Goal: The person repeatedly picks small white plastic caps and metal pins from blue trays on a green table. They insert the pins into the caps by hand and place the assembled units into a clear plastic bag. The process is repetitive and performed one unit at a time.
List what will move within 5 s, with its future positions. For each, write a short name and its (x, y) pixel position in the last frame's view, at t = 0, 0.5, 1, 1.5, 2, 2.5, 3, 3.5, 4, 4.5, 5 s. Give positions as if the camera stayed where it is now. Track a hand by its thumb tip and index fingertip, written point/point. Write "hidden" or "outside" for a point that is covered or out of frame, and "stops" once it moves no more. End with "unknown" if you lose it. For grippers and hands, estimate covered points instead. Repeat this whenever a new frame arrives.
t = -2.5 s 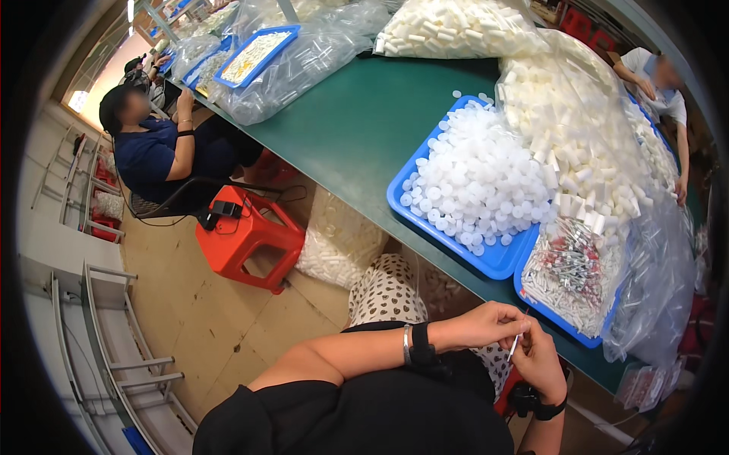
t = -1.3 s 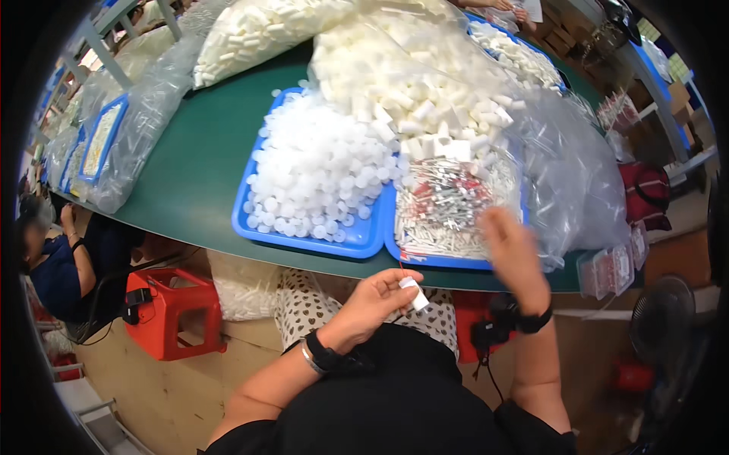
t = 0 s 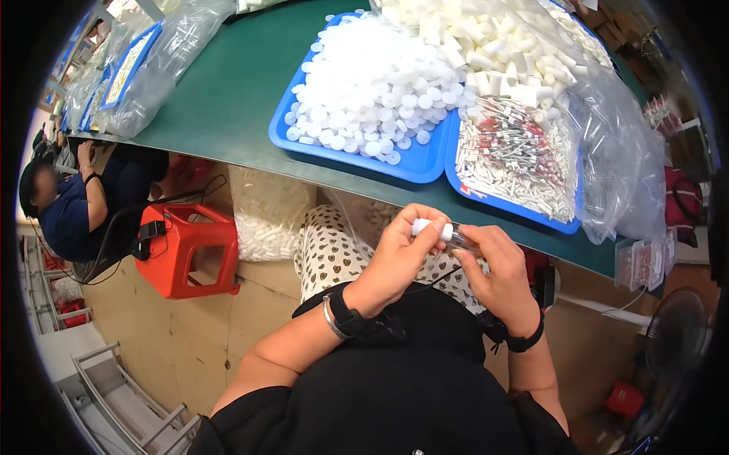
white cylindrical cap: (432, 230) (439, 236) (444, 237) (424, 235) (420, 238) (424, 236) (411, 246) hidden hidden hidden hidden
translucent round plastic disc: hidden hidden hidden hidden hidden hidden hidden hidden hidden (431, 150) (464, 202)
left hand: (438, 221)/(443, 220) (453, 247)/(461, 220) (439, 223)/(456, 201) (413, 213)/(440, 209) (407, 217)/(440, 215) (399, 214)/(435, 213) (401, 227)/(432, 236) (403, 215)/(413, 215) (418, 153)/(426, 141) (436, 159)/(433, 139) (448, 186)/(474, 191)
right hand: (460, 255)/(464, 233) (450, 248)/(452, 229) (431, 246)/(441, 222) (420, 240)/(425, 224) (416, 245)/(424, 226) (421, 239)/(416, 239) (410, 250)/(406, 241) (483, 206)/(486, 198) (527, 167)/(526, 161) (539, 161)/(536, 148) (538, 194)/(533, 185)

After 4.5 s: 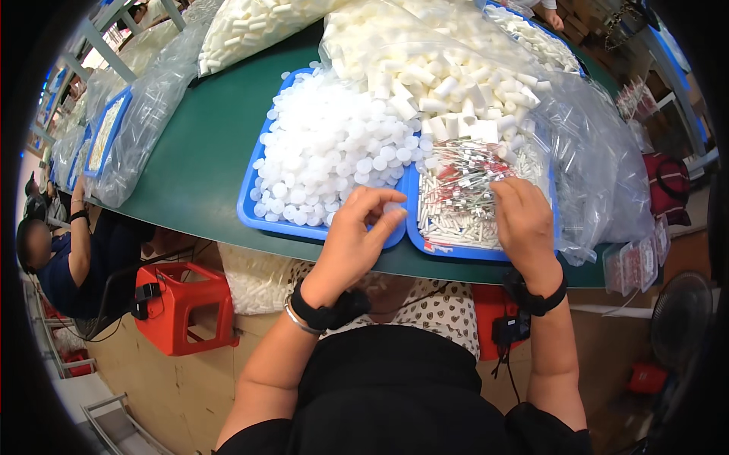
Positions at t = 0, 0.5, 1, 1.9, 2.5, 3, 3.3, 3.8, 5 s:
thin metal pin with white collar: hidden (495, 241) (477, 246) (440, 260) (426, 267) (430, 262) (427, 253) (431, 257) (416, 255)
translucent round plastic disc: (393, 209) (430, 258) (425, 257) (430, 260) (411, 257) (410, 253) (403, 247) (408, 248) (396, 243)
left hand: (398, 218)/(394, 197) (411, 246)/(439, 245) (409, 247)/(437, 244) (418, 257)/(434, 253) (400, 253)/(415, 250) (400, 252)/(416, 242) (392, 246)/(409, 235) (401, 251)/(414, 236) (383, 240)/(401, 229)
right hand: (506, 200)/(501, 188) (502, 242)/(498, 232) (479, 247)/(474, 241) (456, 272)/(453, 258) (442, 270)/(445, 257) (484, 234)/(489, 236) (469, 262)/(471, 258) (458, 267)/(460, 261) (511, 159)/(514, 149)

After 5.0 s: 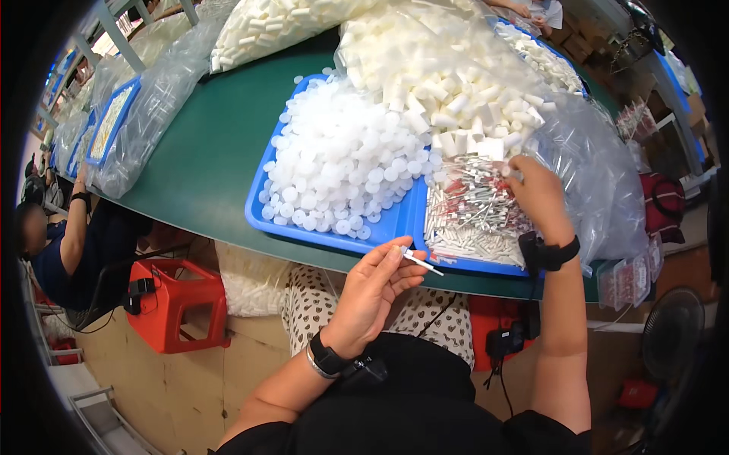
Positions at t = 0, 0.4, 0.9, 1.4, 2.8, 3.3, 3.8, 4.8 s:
white cylindrical cap: (507, 171) (462, 256) (440, 290) (435, 297) (414, 279) (419, 288) (423, 294) (413, 289)
thin metal pin with white collar: (423, 264) (441, 285) (441, 304) (450, 313) hidden hidden hidden hidden
translucent round plastic disc: (404, 251) (428, 266) (433, 282) (422, 284) hidden hidden hidden hidden
left hand: (392, 248)/(409, 238) (415, 261)/(434, 253) (427, 278)/(441, 275) (435, 296)/(439, 274) (420, 275)/(421, 271) (433, 293)/(443, 261) (412, 275)/(441, 259) (389, 273)/(424, 260)
right hand: (515, 176)/(518, 167) (472, 262)/(467, 243) (447, 294)/(441, 288) (497, 255)/(496, 250) (443, 295)/(446, 275) (426, 297)/(427, 279) (417, 301)/(424, 282) (406, 297)/(409, 283)

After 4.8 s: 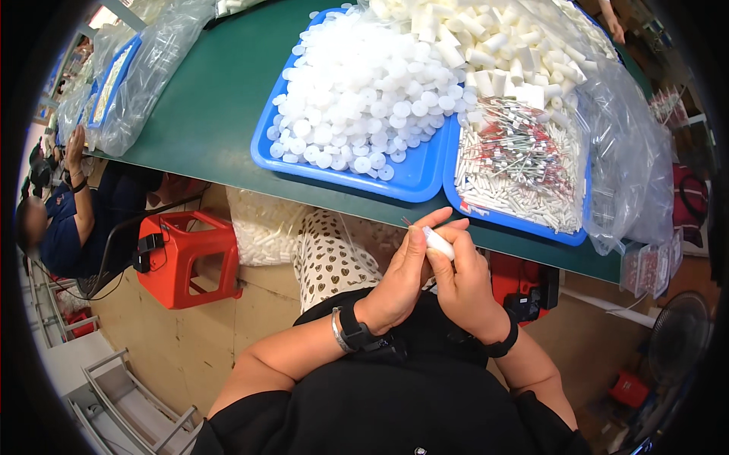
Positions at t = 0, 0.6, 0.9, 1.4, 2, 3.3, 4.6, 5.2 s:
white cylindrical cap: (439, 242) (413, 255) hidden hidden hidden hidden hidden hidden
thin metal pin with white collar: hidden hidden hidden hidden (534, 212) (501, 223) (456, 229) (452, 215)
translucent round plastic disc: hidden hidden hidden hidden (421, 154) (453, 216) (437, 213) (425, 202)
left hand: (413, 222)/(451, 211) (401, 234)/(435, 244) (376, 232)/(395, 245) (406, 166)/(414, 144) (418, 156)/(419, 144) (442, 206)/(454, 200) (427, 210)/(441, 204) (420, 198)/(434, 191)
right hand: (430, 252)/(434, 235) (410, 262)/(410, 251) (431, 266)/(439, 249) (547, 200)/(551, 192) (525, 216)/(521, 203) (486, 231)/(488, 217) (491, 206)/(492, 197) (488, 213)/(490, 207)

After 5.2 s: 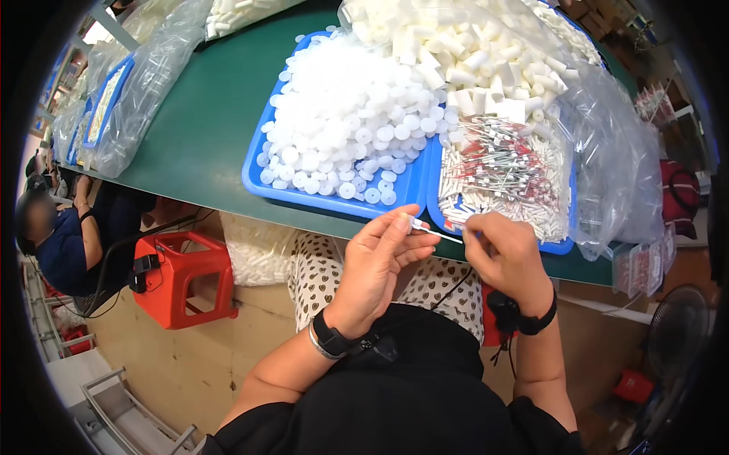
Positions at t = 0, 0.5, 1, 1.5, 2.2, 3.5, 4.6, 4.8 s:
white cylindrical cap: hidden hidden hidden (532, 109) (463, 245) (439, 249) (436, 262) (441, 257)
thin metal pin with white collar: (436, 233) (441, 230) (434, 222) (437, 235) (465, 249) (457, 257) hidden hidden
translucent round plastic disc: (410, 222) (417, 219) (414, 209) (420, 219) (445, 238) (417, 239) hidden hidden
left hand: (404, 218)/(418, 210) (410, 216)/(423, 205) (406, 211)/(420, 197) (407, 216)/(424, 205) (440, 238)/(452, 224) (437, 229)/(453, 244) (453, 264)/(468, 231) (424, 232)/(455, 215)
right hand: (472, 229)/(473, 223) (467, 241)/(470, 234) (471, 190)/(465, 190) (527, 113)/(532, 112) (463, 255)/(471, 247) (526, 231)/(531, 209) (435, 273)/(443, 256) (432, 265)/(442, 244)

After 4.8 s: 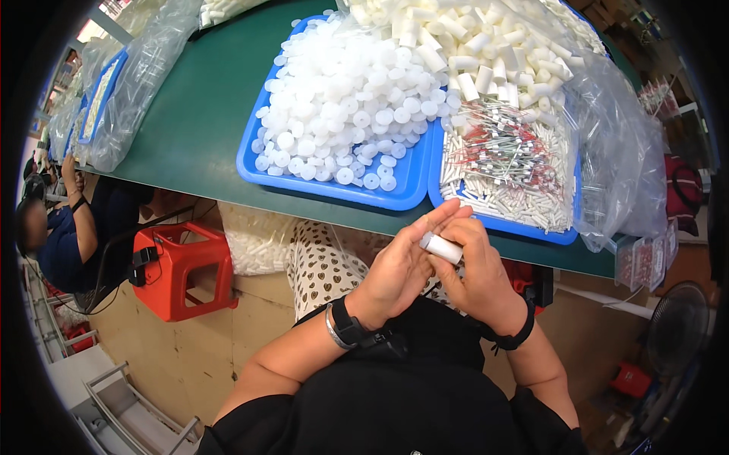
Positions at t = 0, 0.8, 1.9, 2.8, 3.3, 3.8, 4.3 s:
white cylindrical cap: (442, 247) (430, 247) (428, 248) (396, 258) hidden hidden hidden
left hand: (425, 220)/(456, 203) (415, 226)/(451, 208) (400, 218)/(447, 214) (375, 246)/(399, 258) (394, 189)/(395, 175) (401, 172)/(394, 160) (398, 180)/(395, 171)
right hand: (433, 254)/(444, 233) (424, 257)/(432, 233) (415, 258)/(425, 243) (392, 271)/(403, 252) (508, 191)/(504, 177) (520, 188)/(521, 184) (512, 195)/(510, 189)

